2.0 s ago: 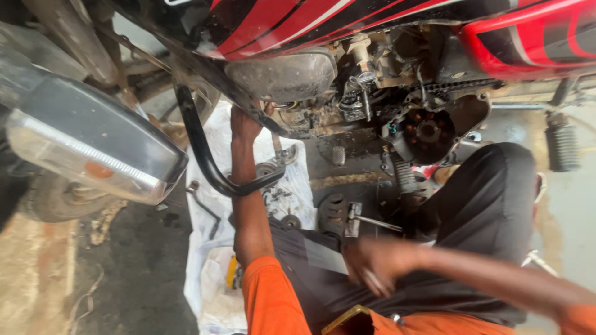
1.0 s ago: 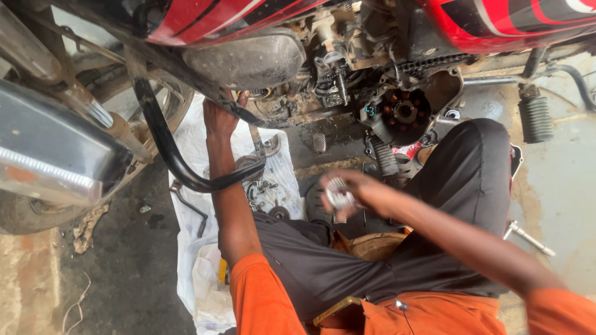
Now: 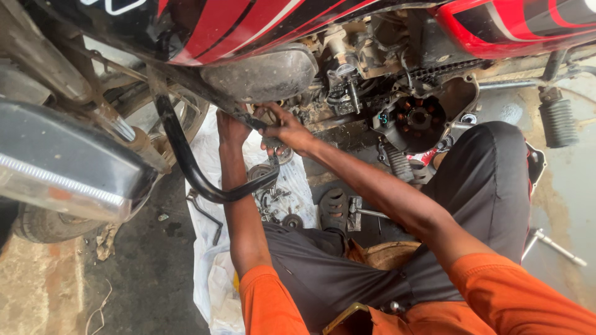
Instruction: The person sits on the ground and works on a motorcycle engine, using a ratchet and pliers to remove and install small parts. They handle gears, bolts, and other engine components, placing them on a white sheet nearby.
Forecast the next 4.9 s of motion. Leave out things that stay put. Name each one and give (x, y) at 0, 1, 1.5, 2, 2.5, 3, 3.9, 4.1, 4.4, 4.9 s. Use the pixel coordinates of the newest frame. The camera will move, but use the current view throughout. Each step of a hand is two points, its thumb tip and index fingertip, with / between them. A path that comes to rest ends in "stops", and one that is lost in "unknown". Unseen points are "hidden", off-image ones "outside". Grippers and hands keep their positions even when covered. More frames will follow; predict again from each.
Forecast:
small silver sprocket: (270, 124) (289, 133) (272, 119) (269, 110) (265, 108) hidden hidden hidden hidden hidden
left hand: (263, 105)/(246, 98) (262, 102)/(247, 94) (262, 100)/(247, 93) (259, 102)/(247, 99) (258, 108)/(244, 98) (261, 107)/(252, 98) (264, 108)/(254, 96) (264, 108)/(249, 92) (259, 107)/(247, 90) (253, 114)/(231, 95)
right hand: (261, 132)/(257, 107) (297, 132)/(285, 125) (274, 118)/(272, 114) (274, 110)/(275, 106) (270, 100)/(269, 102) (272, 102)/(268, 101) (268, 140)/(276, 96) (271, 145)/(274, 101) (277, 149)/(277, 112) (426, 212)/(413, 203)

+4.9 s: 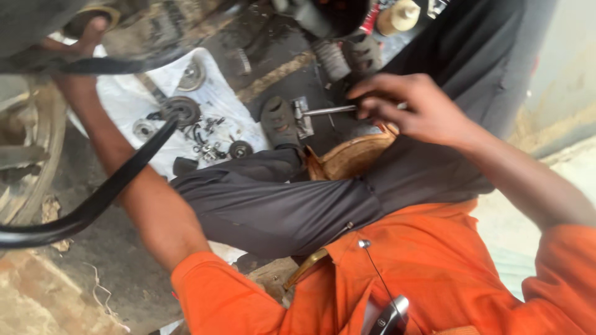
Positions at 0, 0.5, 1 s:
left hand: (103, 23)/outside (74, 33)/(19, 10) (59, 35)/(15, 19)
right hand: (370, 104)/(354, 97) (436, 89)/(427, 75) outside

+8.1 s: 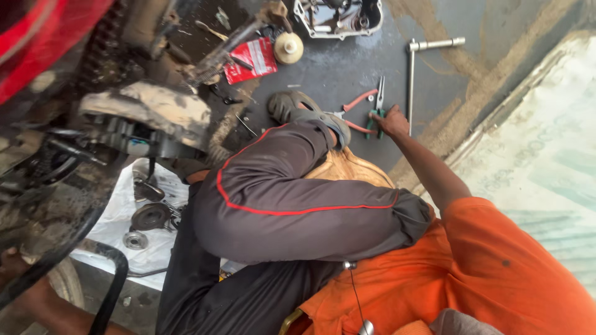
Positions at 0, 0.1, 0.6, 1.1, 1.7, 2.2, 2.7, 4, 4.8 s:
green-handled long-nose pliers: (378, 109) (377, 106) hidden hidden hidden (359, 119) stops
left hand: (9, 245)/(13, 254) (12, 237)/(18, 253) (46, 211)/(24, 197) (52, 190)/(33, 205) (120, 297)/(112, 306) (238, 246)/(228, 249) (243, 216)/(238, 213) (142, 259)/(127, 257) (144, 232)/(128, 234)
right hand: (359, 115)/(391, 106) (356, 119)/(377, 112) (367, 116)/(378, 122) (410, 73)/(412, 68) (397, 63)/(395, 50) (404, 70)/(397, 50) (387, 68)/(357, 62) (254, 119)/(262, 115) (250, 122)/(254, 117)

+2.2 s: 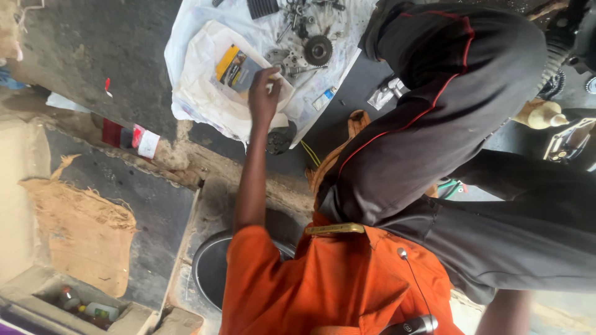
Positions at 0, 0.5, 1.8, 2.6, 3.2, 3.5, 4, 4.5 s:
thin metal wire spoke: (427, 89) (427, 89) (427, 89) (427, 89) (427, 89) (427, 89) (424, 85) (459, 123)
left hand: (283, 80)/(279, 68) (310, 78)/(313, 72) (525, 18)/outside (551, 17)/outside (539, 3)/outside (545, 16)/outside (547, 13)/outside (513, 112)/(512, 111)
right hand: (515, 225)/(524, 214) (540, 217)/(540, 191) (426, 81)/(427, 88) (432, 79)/(435, 82) (418, 79)/(423, 86) (428, 69)/(444, 70) (417, 75)/(424, 81) (422, 144)/(432, 134)

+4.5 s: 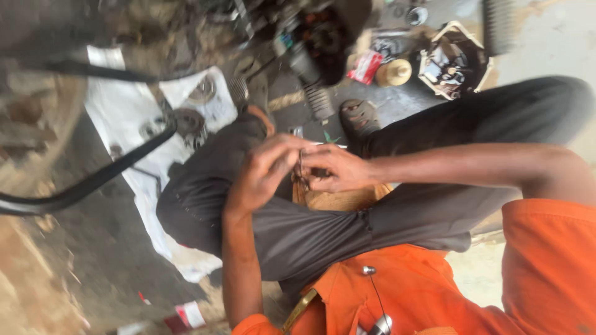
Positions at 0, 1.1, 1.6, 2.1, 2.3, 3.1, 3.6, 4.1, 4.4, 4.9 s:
green-handled long-nose pliers: hidden (406, 147) (385, 138) (345, 121) (338, 124) (321, 111) (323, 106) (322, 129) (322, 140) (322, 140)
thin metal wire spoke: (301, 166) (411, 190) (359, 179) (305, 168) (289, 163) (280, 143) (238, 114) (258, 140) (220, 125) (178, 61)
left hand: (298, 152)/(304, 145) (352, 192)/(347, 185) (326, 137)/(332, 137) (313, 120)/(317, 121) (304, 121)/(310, 126) (289, 109)/(298, 119) (249, 93)/(263, 95) (226, 93)/(229, 90) (217, 105)/(215, 99) (101, 69)/(56, 49)
right hand: (314, 182)/(313, 171) (410, 156)/(413, 150) (429, 154)/(427, 153) (383, 162)/(351, 154) (375, 158)/(345, 156) (351, 138)/(340, 118) (347, 133)/(334, 124) (290, 123)/(284, 115) (243, 110)/(244, 116) (182, 53)/(182, 52)

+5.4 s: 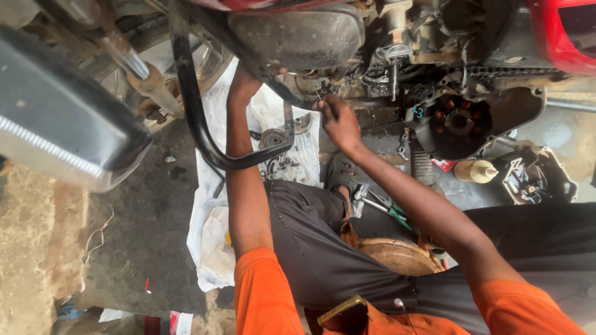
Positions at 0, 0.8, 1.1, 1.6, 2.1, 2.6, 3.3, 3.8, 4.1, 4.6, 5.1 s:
thin metal wire spoke: (325, 106) (317, 122) (315, 128) (320, 129) (315, 124) (317, 129) (322, 126) (323, 138) (319, 141) (294, 148) (278, 146)
left hand: (286, 73)/(276, 58) (291, 76)/(287, 67) (291, 76)/(281, 60) (280, 75)/(277, 64) (289, 78)/(281, 66) (295, 78)/(286, 64) (300, 76)/(290, 63) (297, 77)/(288, 66) (300, 76)/(290, 67) stops
right hand: (321, 102)/(316, 107) (312, 107)/(304, 106) (307, 110)/(301, 110) (312, 111)/(306, 109) (310, 109)/(304, 107) (311, 114)/(303, 118) (311, 107)/(303, 111) (320, 108)/(309, 110) (318, 107)/(306, 109) (310, 104)/(301, 102) (293, 96)/(289, 95)

